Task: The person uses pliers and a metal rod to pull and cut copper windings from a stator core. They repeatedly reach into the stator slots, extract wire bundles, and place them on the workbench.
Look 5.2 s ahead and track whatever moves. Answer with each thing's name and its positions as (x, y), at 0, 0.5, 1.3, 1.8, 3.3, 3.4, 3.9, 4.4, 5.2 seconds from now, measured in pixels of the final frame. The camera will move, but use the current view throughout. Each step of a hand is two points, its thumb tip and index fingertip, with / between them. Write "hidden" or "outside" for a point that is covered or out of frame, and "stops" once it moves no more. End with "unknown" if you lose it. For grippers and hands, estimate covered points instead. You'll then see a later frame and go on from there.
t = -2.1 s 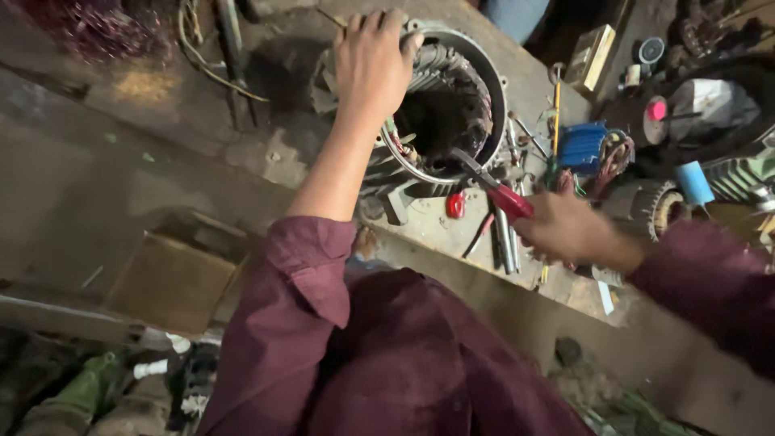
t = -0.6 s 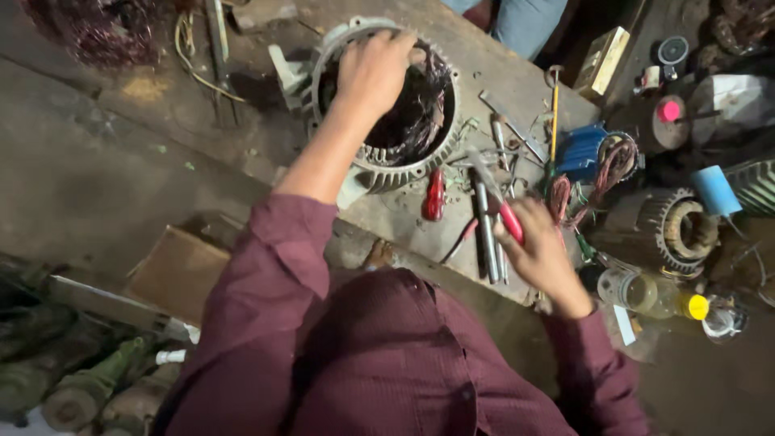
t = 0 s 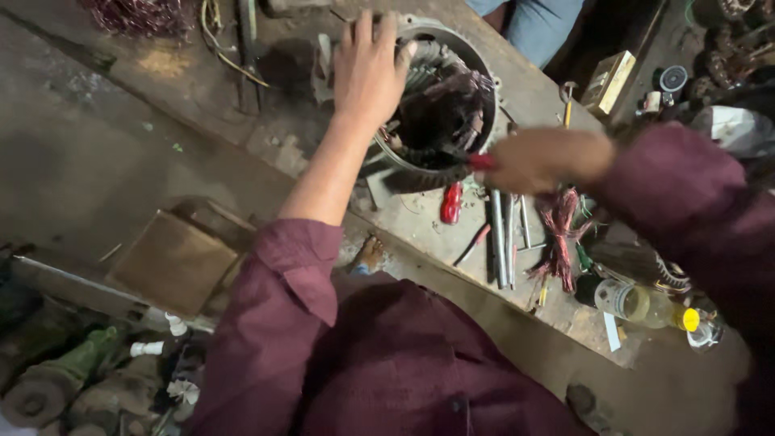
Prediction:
red-handled pliers: (472, 160) (475, 201) (550, 232) (492, 197) (489, 182) (475, 184) (493, 177) (481, 179) (502, 179)
grey finned stator housing: (426, 103) (426, 104) (422, 98) (425, 106) (421, 89) (417, 83) (425, 98) stops
tangled dark copper wire bundle: (458, 109) (473, 128) (461, 87) (466, 101) (449, 122) (449, 109) (464, 85) (473, 117) (463, 151)
left hand: (413, 46)/(393, 8) (395, 60)/(390, 24) (477, 106)/(462, 106) (469, 102)/(459, 68) (467, 164)/(433, 161) (472, 171)/(441, 164) (464, 107)/(434, 86) (481, 136)/(461, 110) (448, 182)/(444, 160)
right hand: (486, 177)/(518, 189) (469, 217)/(462, 207) (542, 275)/(527, 228) (513, 222)/(483, 187) (481, 203)/(488, 176) (470, 186)/(500, 160) (494, 210)/(484, 197) (501, 192)/(464, 182) (501, 206)/(497, 207)

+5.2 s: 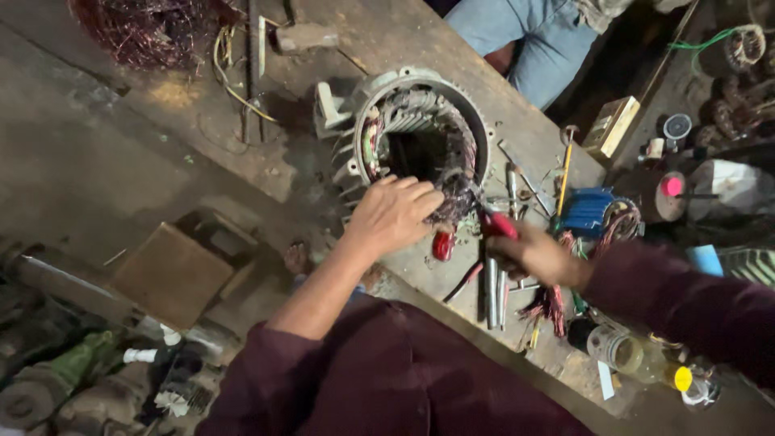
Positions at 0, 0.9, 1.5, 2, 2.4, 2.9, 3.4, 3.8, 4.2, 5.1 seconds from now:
red-handled pliers: (494, 219) (493, 192) (493, 298) (501, 271) (518, 220) (539, 194) stops
long red-handled screwdriver: (444, 233) (444, 233) (444, 233) (444, 233) (444, 233) (489, 236) (541, 240) (526, 226) (513, 252) (509, 235)
tangled dark copper wire bundle: (453, 194) (422, 142) outside (168, 0) (168, 0) (168, 0) hidden hidden hidden hidden
left hand: (437, 223)/(434, 202) (365, 156)/(365, 147) outside (375, 172)/(379, 147) (417, 214)/(418, 190) (394, 218)/(416, 203) (417, 131)/(417, 110) (405, 130)/(411, 116) (408, 128)/(413, 105) (404, 126)/(409, 116)
right hand: (493, 246)/(490, 246) (493, 239)/(484, 227) (483, 323)/(473, 310) (489, 288)/(496, 278) (512, 235)/(525, 214) (489, 227)/(489, 230) (559, 277)/(540, 243) (565, 262)/(545, 240) (536, 287)/(525, 259) (543, 270)/(529, 241)

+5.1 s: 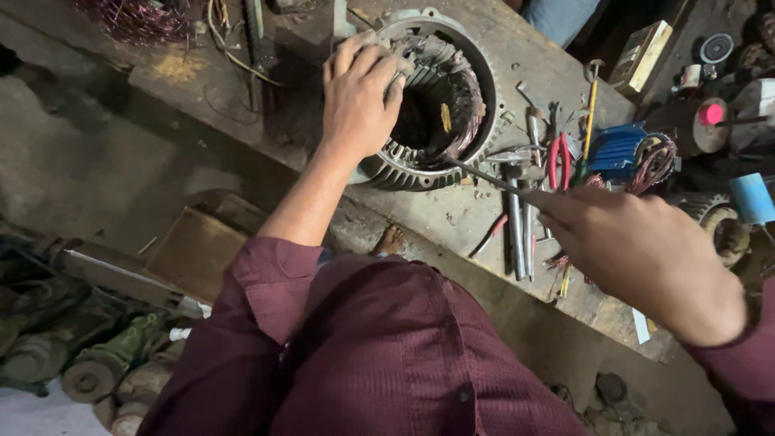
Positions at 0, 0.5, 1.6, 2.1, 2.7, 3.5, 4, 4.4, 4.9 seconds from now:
red-handled pliers: (557, 147) (557, 147) (557, 147) (557, 147) (557, 147) (565, 137) (547, 176) (462, 183) (464, 181)
long red-handled screwdriver: (521, 193) (511, 203) (541, 218) (484, 186) (444, 164) (463, 174) stops
grey finned stator housing: (426, 99) (424, 96) (412, 94) (410, 98) (404, 89) stops
reddish copper wire bundle: hidden hidden (456, 131) (456, 131) (446, 140) (463, 107) (453, 103) (434, 114) (436, 115)
left hand: (400, 81)/(404, 69) (397, 84)/(400, 72) (467, 166)/(437, 146) (437, 135)/(410, 110) (403, 85)/(383, 68) (486, 78)/(455, 70) (436, 121)/(424, 104) (437, 134)/(412, 119) (437, 131)/(411, 118)
right hand: (562, 227)/(545, 197) (525, 238)/(531, 205) (544, 254)/(556, 225) (495, 215)/(501, 196) (448, 201)/(462, 193) (549, 150)/(565, 150) (526, 204)/(522, 200) (491, 197)/(464, 175) (499, 204)/(467, 175)

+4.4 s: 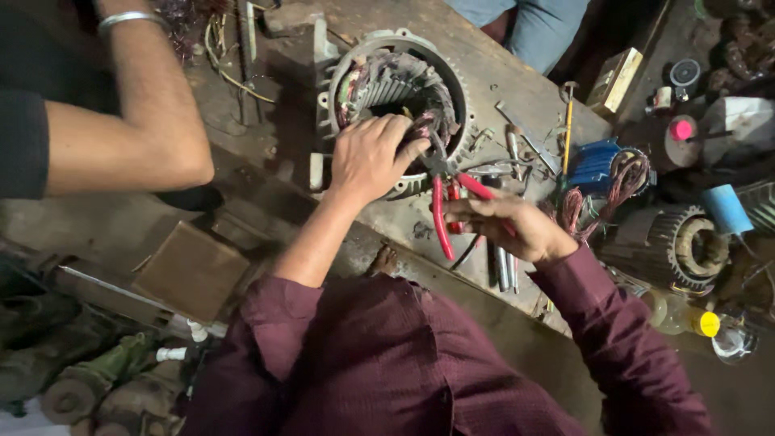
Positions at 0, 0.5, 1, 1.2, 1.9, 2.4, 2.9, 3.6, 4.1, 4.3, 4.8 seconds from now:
red-handled pliers: (451, 188) (452, 186) (458, 170) (470, 171) (458, 186) (456, 183) (459, 176) (480, 199) (464, 171) (466, 161) (443, 173)
reddish copper wire bundle: (424, 125) (425, 124) (420, 129) (421, 133) (433, 119) (440, 128) (440, 126) (447, 101) stops
left hand: (427, 142)/(404, 129) (426, 139)/(403, 128) (426, 142)/(405, 128) (432, 150)/(404, 127) (440, 140)/(415, 122) (455, 134)/(419, 138) (450, 121)/(434, 132) (441, 67)/(426, 102) (446, 114)/(431, 112) (441, 107)/(424, 95) (439, 110)/(428, 103)
right hand: (478, 204)/(454, 185) (485, 209)/(456, 185) (475, 189)/(471, 198) (478, 199)/(480, 207) (458, 227)/(468, 194) (479, 209)/(439, 200) (466, 196)/(456, 208) (480, 229)/(485, 200) (456, 200)/(467, 188) (461, 196)/(466, 184) (450, 191)/(448, 171)

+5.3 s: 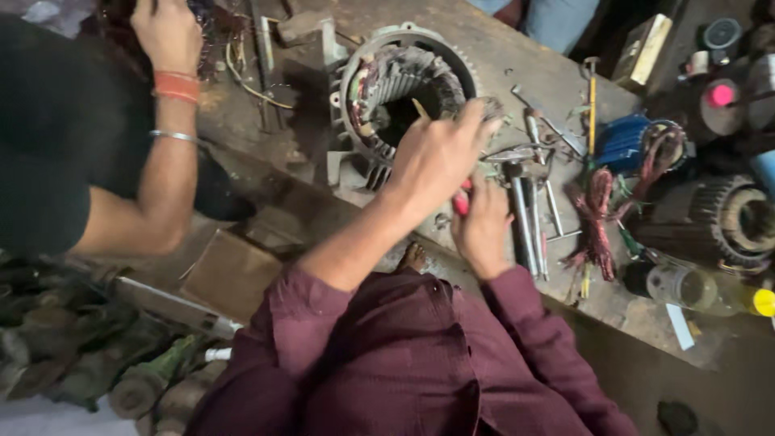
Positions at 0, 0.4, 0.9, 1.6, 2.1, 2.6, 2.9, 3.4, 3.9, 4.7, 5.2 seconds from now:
red-handled pliers: (463, 194) (513, 199) (491, 216) (568, 181) stops
long red-handled screwdriver: (465, 183) (465, 183) (465, 183) (486, 186) (592, 176) (532, 128) (504, 124) (514, 170) (540, 150) (508, 191) (490, 207)
grey finned stator housing: (406, 107) (406, 107) (406, 107) (406, 107) (406, 107) (423, 117) (425, 121) (414, 124) (432, 111) (418, 121) (424, 138)
small copper wire bundle: hidden hidden hidden (468, 135) (468, 135) (468, 135) (468, 135) (468, 135) (468, 135) (444, 144) (460, 162)
thin yellowish slot strip: (420, 109) (420, 109) (420, 109) (436, 143) (435, 142) hidden hidden hidden hidden hidden hidden
left hand: (503, 120)/(483, 102) outside (165, 8)/outside (430, 127)/(422, 121) (406, 139)/(396, 122) (428, 162)/(412, 166) (426, 162)/(411, 166) (427, 166)/(411, 167) (429, 185)/(423, 160) (389, 59)/(349, 40) (371, 74)/(356, 73)
right hand: (460, 201)/(473, 168) (509, 217)/(521, 187) (486, 230)/(496, 219) (474, 201)/(486, 180) (605, 204)/(601, 174) (598, 138)/(573, 121) (560, 149)/(545, 141) (571, 217)/(542, 191) (584, 203)/(560, 165) (528, 240)/(539, 231) (489, 239)/(495, 220)

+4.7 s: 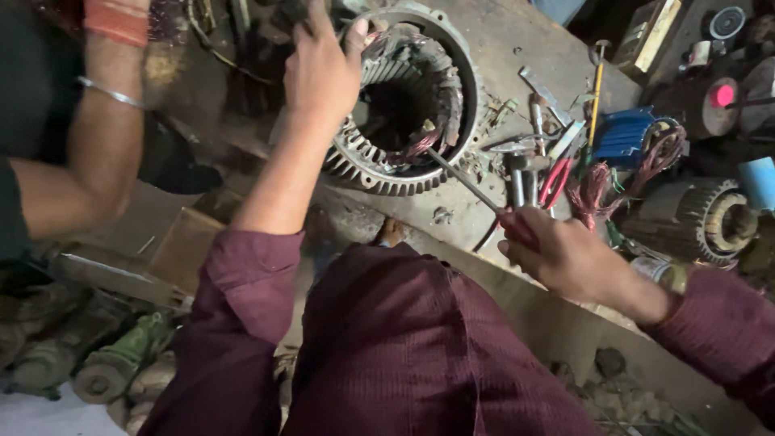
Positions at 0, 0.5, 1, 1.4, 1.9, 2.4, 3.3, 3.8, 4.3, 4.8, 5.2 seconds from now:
red-handled pliers: (557, 173) (557, 173) (557, 173) (557, 173) (571, 171) (490, 220) (431, 176) (515, 253) (450, 235) (492, 230) (493, 221)
long red-handled screwdriver: (487, 201) (467, 200) (465, 217) (478, 144) stops
grey finned stator housing: (397, 97) (402, 118) (375, 106) (376, 98) stops
small copper wire bundle: (420, 144) (438, 156) (422, 146) (437, 120) (452, 129) (439, 132) (407, 126) (410, 157) (415, 192) (439, 153) (432, 57)
left hand: (363, 31)/(317, 2) (343, 48)/(325, 44) (393, 71)/(365, 52) (453, 136)/(414, 135) (454, 104)/(414, 126) (431, 103)/(404, 120) (469, 263)/(475, 235) (519, 184)/(503, 152) (476, 268)/(472, 245) (448, 149)/(419, 154) (420, 76)/(396, 89)
right hand: (503, 247)/(515, 236) (465, 230)/(472, 211) (467, 237)/(482, 223) (515, 189)/(535, 188) (569, 180)/(557, 185) (501, 240)/(470, 198) (427, 210)/(422, 196) (484, 207)/(451, 229) (427, 230)/(411, 211) (490, 254)/(476, 246) (481, 243)/(479, 250)

